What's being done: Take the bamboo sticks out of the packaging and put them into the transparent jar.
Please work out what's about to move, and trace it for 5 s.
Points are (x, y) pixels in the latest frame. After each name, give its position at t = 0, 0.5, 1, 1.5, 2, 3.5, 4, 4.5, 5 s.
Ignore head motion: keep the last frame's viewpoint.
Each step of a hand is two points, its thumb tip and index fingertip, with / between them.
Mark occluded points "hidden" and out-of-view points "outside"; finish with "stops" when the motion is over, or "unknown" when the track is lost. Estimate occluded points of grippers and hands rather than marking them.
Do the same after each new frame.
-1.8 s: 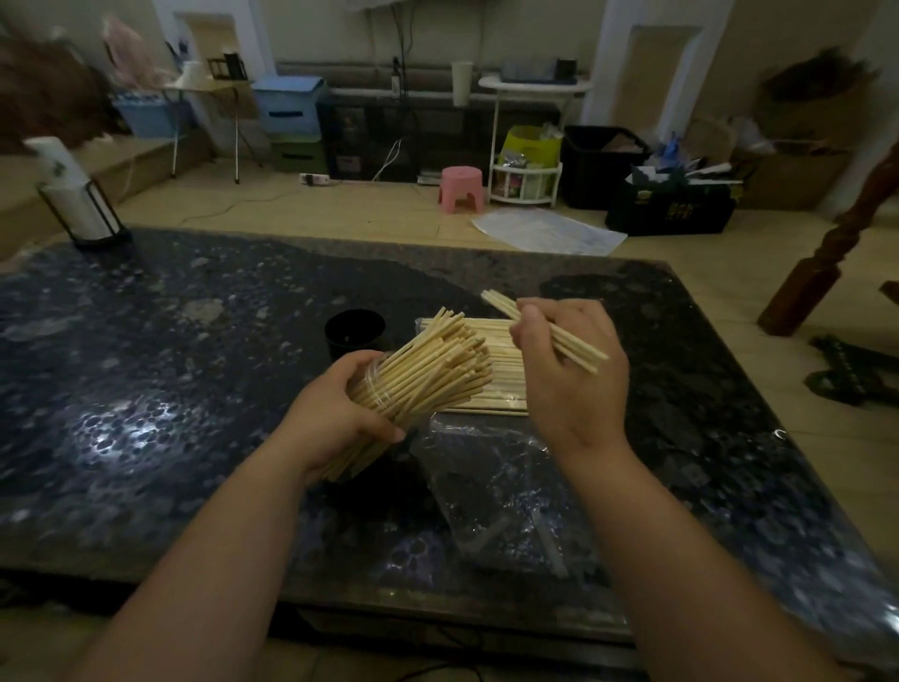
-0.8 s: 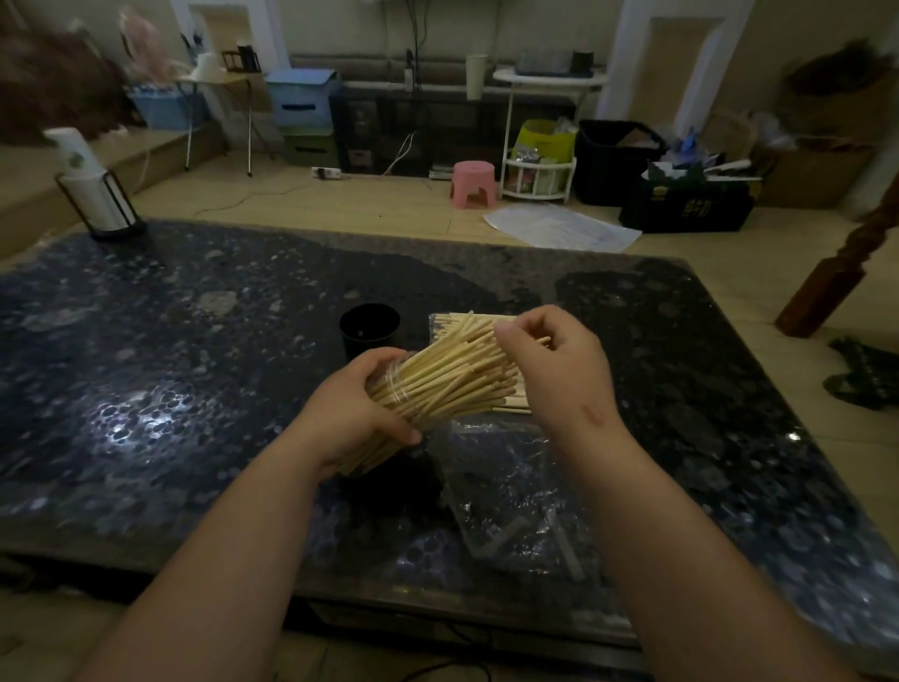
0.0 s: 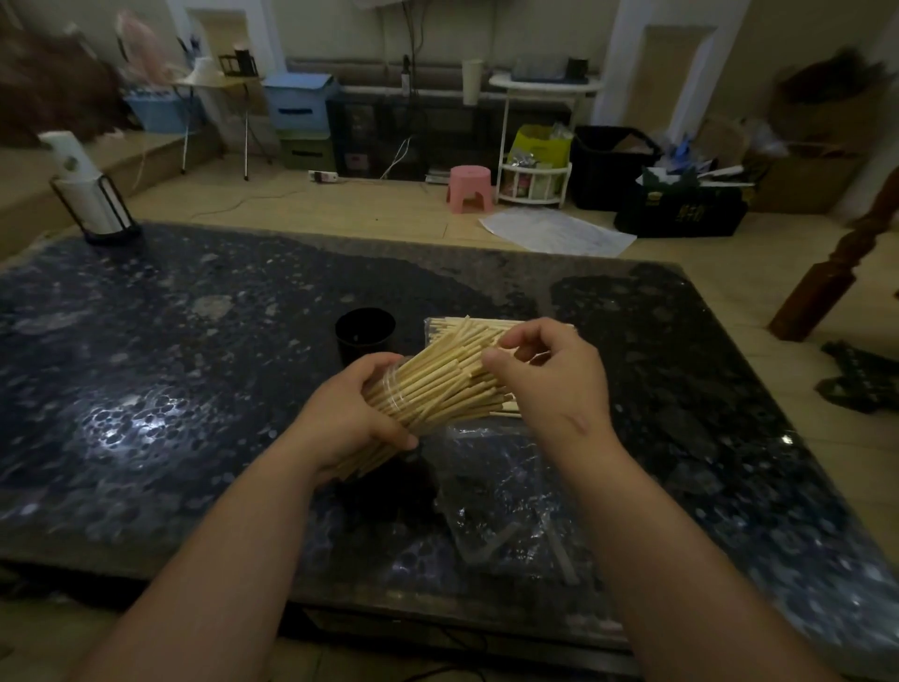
small bunch of bamboo sticks: hidden hidden hidden hidden (503, 419) (545, 463) (573, 373) (554, 324) (522, 345)
left hand: (413, 448)/(411, 364) (412, 436)/(397, 357) (404, 416)/(381, 347) (402, 417)/(380, 347) (401, 421)/(379, 349) (418, 430)/(392, 351) (417, 440)/(403, 356) (412, 448)/(405, 362) (412, 450)/(413, 366)
right hand: (491, 344)/(498, 347) (502, 400)/(498, 413) (484, 454)/(478, 415) (474, 430)/(478, 396) (472, 426)/(480, 397) (481, 449)/(488, 442) (537, 355)/(549, 372) (538, 289)/(513, 292) (510, 313)/(492, 342)

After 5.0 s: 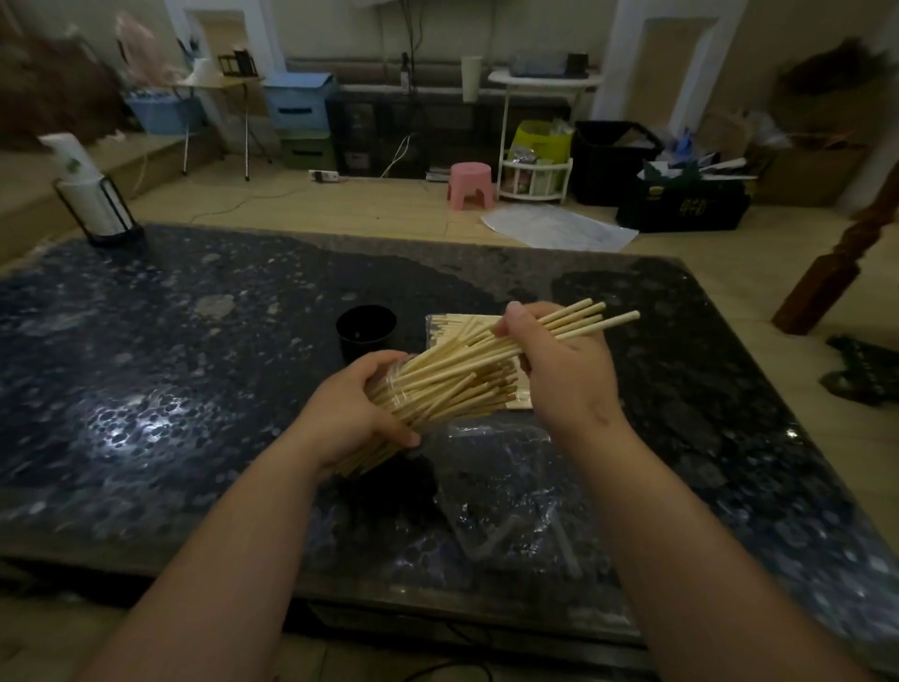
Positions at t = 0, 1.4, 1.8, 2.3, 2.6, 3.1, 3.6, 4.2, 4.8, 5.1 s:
small bunch of bamboo sticks: hidden hidden hidden hidden hidden (513, 419) (515, 423) (524, 454) (534, 461) (541, 438)
left hand: (414, 446)/(414, 362) (416, 425)/(395, 348) (413, 413)/(388, 340) (408, 409)/(390, 341) (406, 413)/(388, 342) (407, 408)/(387, 339) (407, 406)/(385, 338) (408, 412)/(388, 341) (412, 420)/(386, 345) (414, 419)/(385, 345)
right hand: (510, 307)/(492, 336) (515, 369)/(509, 386) (488, 442)/(476, 399) (478, 428)/(478, 393) (474, 434)/(474, 391) (467, 427)/(475, 396) (483, 426)/(475, 402) (499, 450)/(485, 444) (497, 453)/(484, 433) (479, 423)/(494, 418)

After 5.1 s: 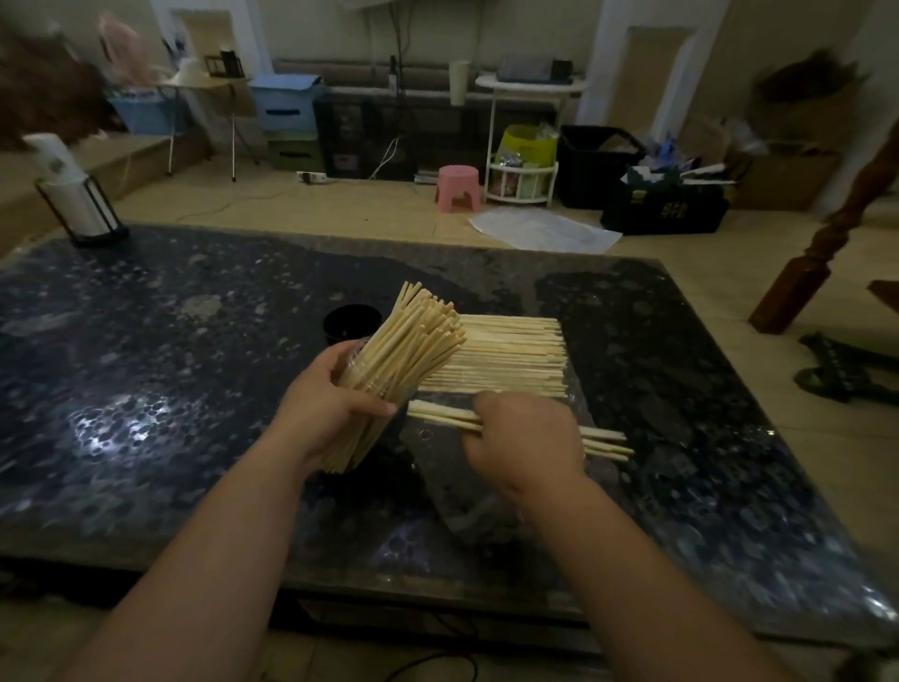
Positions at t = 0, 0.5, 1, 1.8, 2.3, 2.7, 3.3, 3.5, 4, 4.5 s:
small bunch of bamboo sticks: (520, 430) (535, 366) (523, 319) (503, 333) (516, 334) (433, 367) hidden hidden hidden hidden
left hand: (398, 413)/(371, 343) (395, 426)/(385, 348) (397, 436)/(396, 355) (404, 440)/(404, 358) (405, 444)/(407, 361) (404, 444)/(407, 362) (404, 442)/(403, 356) (410, 450)/(399, 348) (398, 408)/(362, 344) (391, 401)/(362, 338)
right hand: (461, 416)/(475, 412) (494, 342)/(516, 363) (511, 280)/(497, 284) (474, 301)/(468, 330) (490, 304)/(479, 333) (494, 308)/(481, 310) (457, 334)/(459, 300) (461, 337)/(459, 302) (492, 391)/(493, 409) (457, 431)/(465, 385)

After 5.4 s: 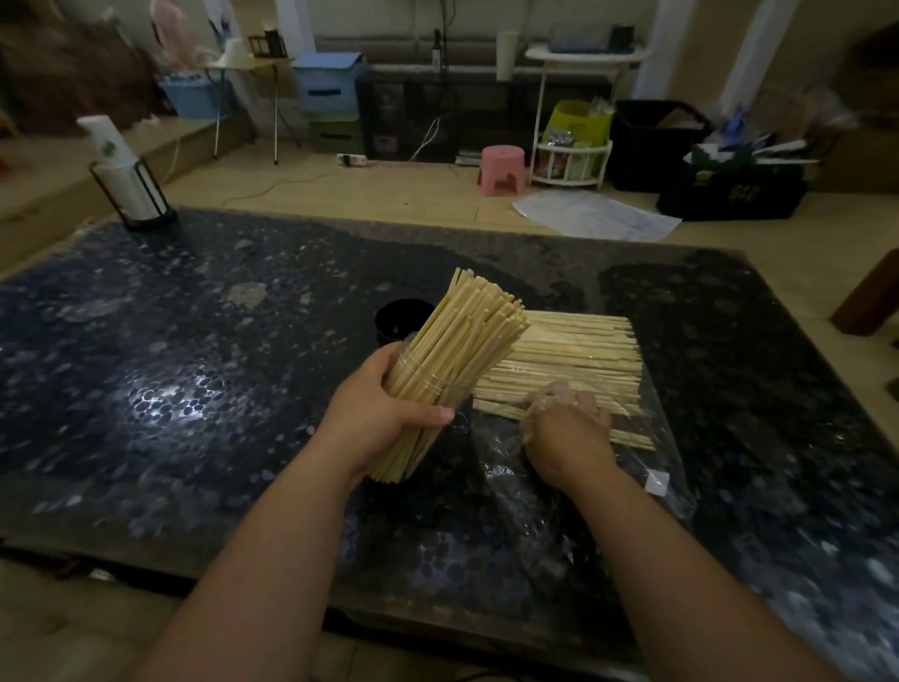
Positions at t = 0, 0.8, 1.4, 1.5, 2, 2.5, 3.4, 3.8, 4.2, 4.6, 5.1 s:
transparent jar of bamboo sticks: (417, 409) (418, 409) (421, 411) (421, 413) (421, 419) (414, 417) (414, 429) stops
small bunch of bamboo sticks: (563, 423) (564, 429) (573, 470) (579, 480) (585, 481) (628, 426) (623, 325) (624, 318) (634, 318) (655, 314) (547, 367)
left hand: (451, 417)/(417, 344) (451, 419)/(419, 343) (460, 424)/(426, 345) (460, 429)/(425, 347) (458, 434)/(419, 350) (449, 427)/(410, 350) (448, 476)/(457, 376) (450, 477)/(465, 375) (452, 480)/(470, 377) stops
right hand: (528, 422)/(525, 404) (530, 421)/(526, 416) (538, 468)/(532, 469) (539, 472)/(541, 467) (554, 475)/(546, 451) (548, 397)/(574, 404) (626, 288)/(585, 314) (624, 283)/(587, 289) (624, 273)/(598, 291) (665, 268)/(621, 297) (505, 342)/(514, 345)

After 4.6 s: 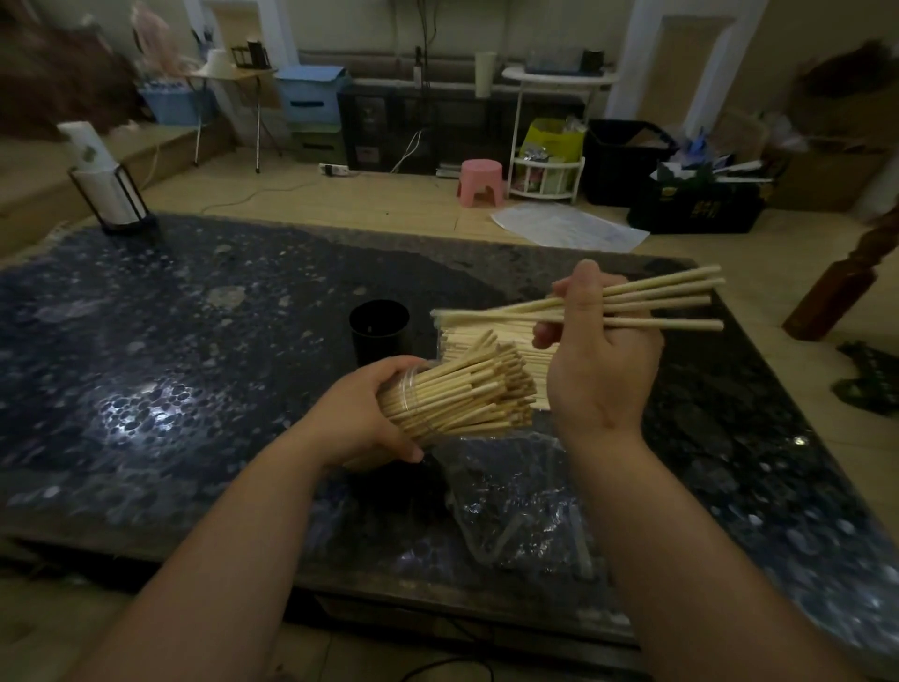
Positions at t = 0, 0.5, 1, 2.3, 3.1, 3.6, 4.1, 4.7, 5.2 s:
small bunch of bamboo sticks: (582, 305) (496, 354) hidden hidden hidden hidden hidden hidden hidden
small bunch of bamboo sticks: hidden hidden hidden hidden (523, 411) (525, 417) (529, 438) (536, 444) (569, 394)
left hand: (417, 462)/(434, 367) (415, 466)/(436, 373) (419, 462)/(435, 369) (421, 423)/(398, 345) (413, 415)/(392, 342) (421, 417)/(397, 342) (418, 417)/(395, 342) (417, 421)/(399, 345) (420, 424)/(401, 348)
right hand: (589, 266)/(554, 290) (459, 331)/(469, 335) (511, 317)/(472, 317) (506, 431)/(496, 432) (489, 420)/(490, 385) (491, 416)/(487, 396) (496, 437)/(489, 430) (517, 444)/(505, 421) (513, 378)/(536, 397)

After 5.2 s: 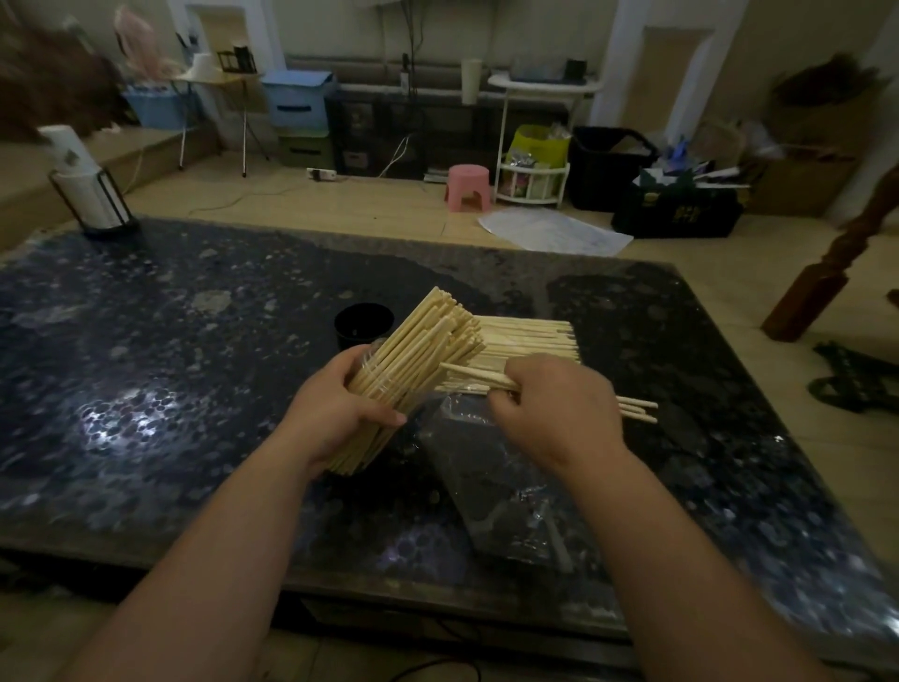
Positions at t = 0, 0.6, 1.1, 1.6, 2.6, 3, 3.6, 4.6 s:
small bunch of bamboo sticks: (548, 392) (544, 327) (523, 329) (434, 366) hidden hidden hidden hidden
left hand: (404, 425)/(385, 350) (398, 455)/(406, 366) (407, 459)/(420, 371) (409, 458)/(420, 368) (407, 443)/(402, 357) (401, 421)/(380, 348) (403, 408)/(375, 345) (409, 410)/(380, 345)
right hand: (493, 378)/(516, 396) (521, 292)/(500, 300) (506, 298)/(486, 332) (495, 311)/(460, 329) (516, 350)/(503, 346) (503, 446)/(487, 456) (470, 415)/(477, 381) (477, 421)/(478, 402)

